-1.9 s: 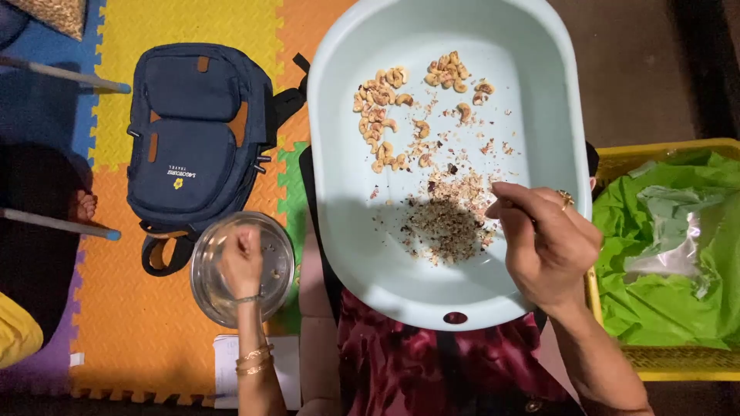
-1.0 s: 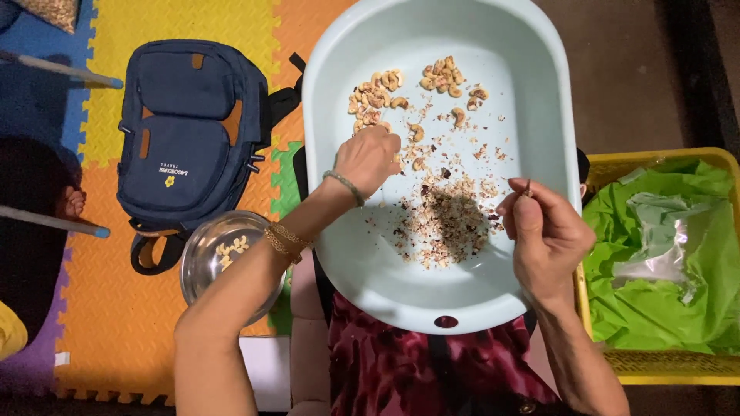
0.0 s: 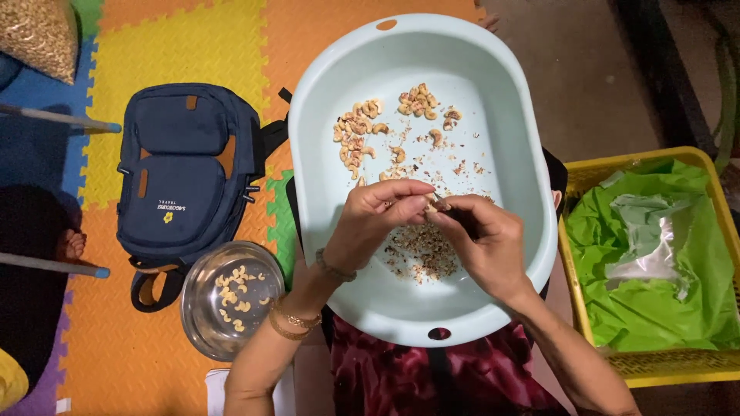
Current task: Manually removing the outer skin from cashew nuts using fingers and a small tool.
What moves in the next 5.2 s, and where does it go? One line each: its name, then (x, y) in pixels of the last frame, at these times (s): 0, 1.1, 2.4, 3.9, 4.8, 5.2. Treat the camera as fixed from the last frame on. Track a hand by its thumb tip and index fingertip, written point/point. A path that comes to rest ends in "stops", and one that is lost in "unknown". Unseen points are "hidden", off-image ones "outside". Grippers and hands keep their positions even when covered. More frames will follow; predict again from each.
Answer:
small black-handled knife: (453, 210) (459, 213) (468, 212) (447, 221) (545, 258) (541, 252)
left hand: (420, 202)/(428, 191) (423, 218)/(424, 198) (425, 226)/(429, 196) (414, 223)/(422, 206) (406, 211)/(419, 201) (407, 216)/(419, 205)
right hand: (432, 215)/(433, 207) (439, 219)/(435, 206) (437, 207)/(437, 196) (452, 226)/(436, 213) (445, 232)/(431, 219) (441, 228)/(430, 218)

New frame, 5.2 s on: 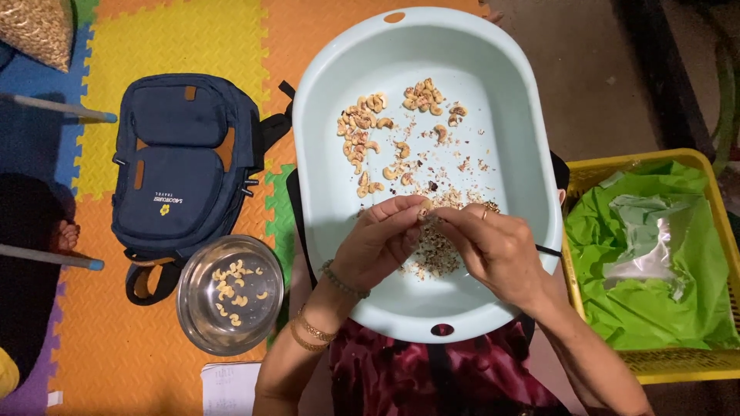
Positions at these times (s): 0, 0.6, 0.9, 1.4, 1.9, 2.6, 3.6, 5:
left hand: (410, 212)/(422, 201) (413, 209)/(424, 195) (409, 209)/(422, 193) (410, 207)/(422, 190) (413, 210)/(422, 194) (425, 226)/(423, 199) (420, 232)/(421, 206) (423, 224)/(420, 200)
right hand: (445, 225)/(435, 214) (446, 216)/(437, 206) (452, 213)/(442, 200) (452, 215)/(436, 204) (449, 218)/(438, 209) (449, 224)/(435, 212) (443, 217)/(443, 219) (443, 215)/(439, 209)

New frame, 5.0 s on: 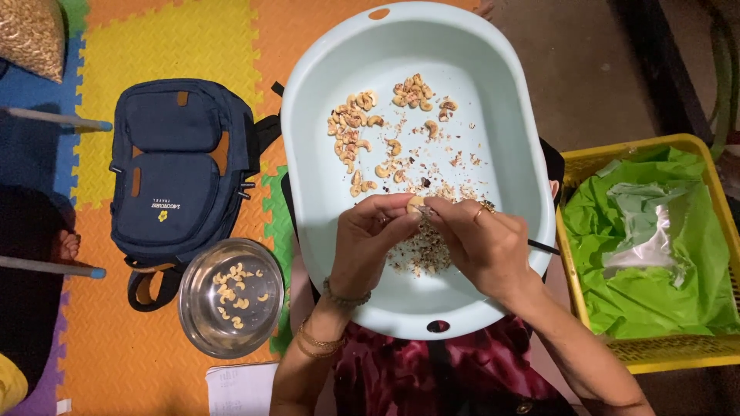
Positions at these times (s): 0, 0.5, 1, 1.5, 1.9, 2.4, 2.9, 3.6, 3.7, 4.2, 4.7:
small black-handled knife: (540, 246) (541, 251) (544, 252) (545, 246) (552, 235) (541, 253) stops
right hand: (435, 212)/(430, 206) (443, 216)/(429, 200) (443, 221)/(428, 209) (434, 214)/(429, 210) (441, 212)/(428, 208) (441, 224)/(423, 212) (440, 224)/(424, 211) (439, 226)/(424, 212) (436, 226)/(421, 211) (442, 219)/(427, 206) (442, 227)/(426, 214)

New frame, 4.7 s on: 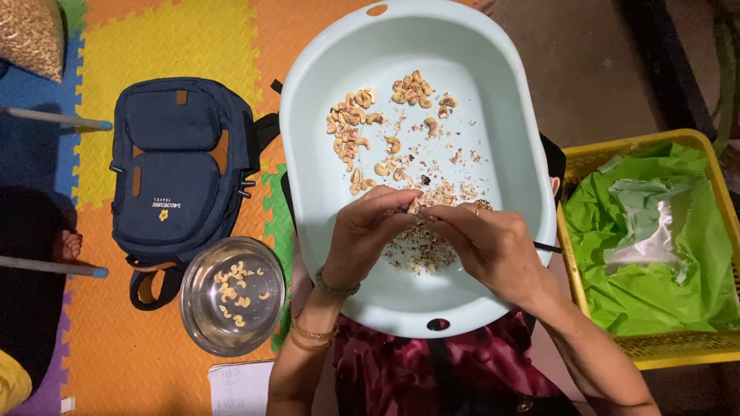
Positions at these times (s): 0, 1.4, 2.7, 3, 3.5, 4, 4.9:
small black-handled knife: (545, 246) (541, 248) (556, 250) (548, 247) (557, 255) (522, 237) (449, 200)
cashew nut: (414, 206) (411, 202) (263, 224) hidden hidden hidden hidden
cashew nut: (382, 169) (382, 169) (382, 169) (382, 169) (382, 169) (376, 171) (362, 176)
left hand: (410, 220)/(415, 192) (400, 210)/(418, 192) (260, 233)/(261, 217) (263, 267)/(260, 268) (334, 217)/(331, 211) (398, 176)/(399, 181) (348, 187)/(365, 164)
right hand: (442, 225)/(426, 211) (438, 216)/(426, 203) (451, 209)/(451, 201) (453, 215)/(451, 210) (463, 229)/(463, 215) (458, 205)/(462, 193) (458, 213)/(452, 193)

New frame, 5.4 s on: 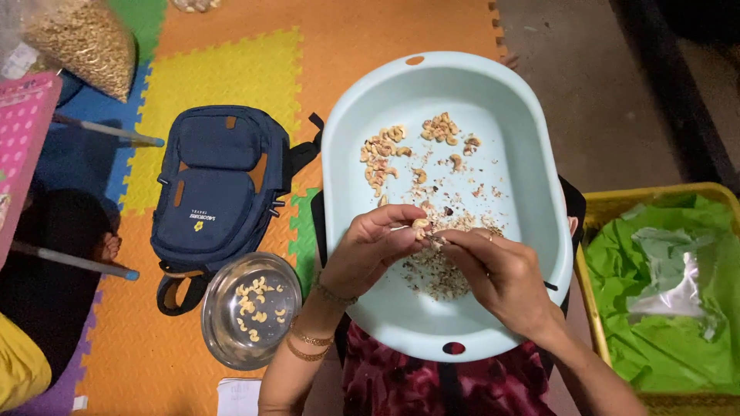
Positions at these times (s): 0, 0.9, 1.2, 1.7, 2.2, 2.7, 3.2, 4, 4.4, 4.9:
small black-handled knife: (549, 285) (552, 285) (552, 277) (554, 278) (561, 279) (560, 277) (553, 272) (488, 245) stops
cashew nut: (421, 228) (433, 234) (435, 234) (436, 230) (433, 228) (438, 233) (436, 235) (449, 239) stops
left hand: (408, 234)/(418, 217) (425, 249)/(428, 227) (429, 250)/(431, 229) (434, 240)/(438, 218) (420, 243)/(429, 218) (431, 254)/(437, 225) (435, 249)/(438, 223) (451, 254)/(449, 233) (449, 252)/(449, 231) (443, 250)/(445, 226)
right hand: (451, 248)/(439, 237) (455, 254)/(437, 243) (452, 251)/(438, 242) (461, 243)/(452, 230) (464, 251)/(447, 241) (461, 253)/(445, 240) (458, 244)/(443, 233) (458, 248)/(453, 235) (459, 249)/(454, 236) (468, 248)/(458, 233)

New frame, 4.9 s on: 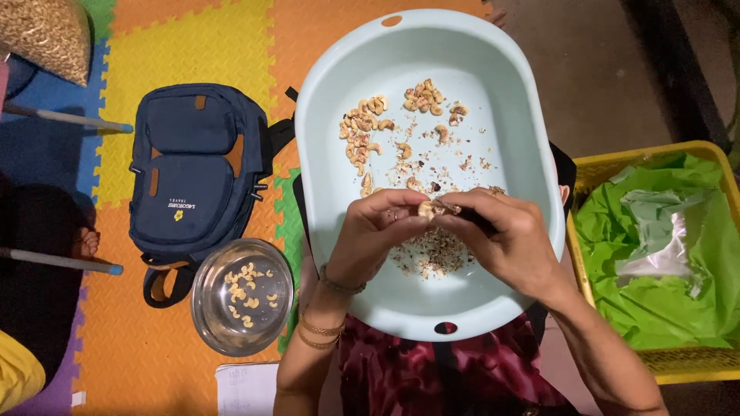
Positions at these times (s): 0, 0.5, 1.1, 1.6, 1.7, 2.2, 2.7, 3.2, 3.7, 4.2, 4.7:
small black-handled knife: (474, 217) (460, 212) (554, 256) (549, 256) (548, 255) (548, 257) (547, 254) (452, 222) (448, 214) (445, 207) (535, 260)
cashew nut: (428, 209) (428, 203) (429, 204) (428, 200) (427, 200) (422, 206) (420, 203) (440, 195) (432, 178) (428, 180) (419, 198)
left hand: (425, 225)/(426, 199) (428, 222)/(429, 192) (425, 220)/(429, 191) (423, 212)/(431, 190) (422, 213)/(430, 191) (420, 216)/(425, 192) (419, 212)/(424, 189) (431, 214)/(437, 187) (427, 200)/(429, 172) (425, 203)/(426, 173) (414, 213)/(416, 188)
right hand: (451, 220)/(439, 206) (455, 217)/(435, 197) (451, 224)/(432, 203) (451, 226)/(436, 203) (452, 226)/(434, 205) (447, 232)/(430, 211) (447, 230)/(428, 206) (462, 224)/(452, 197) (459, 201)/(453, 187) (455, 204)/(446, 183) (436, 223)/(422, 208)

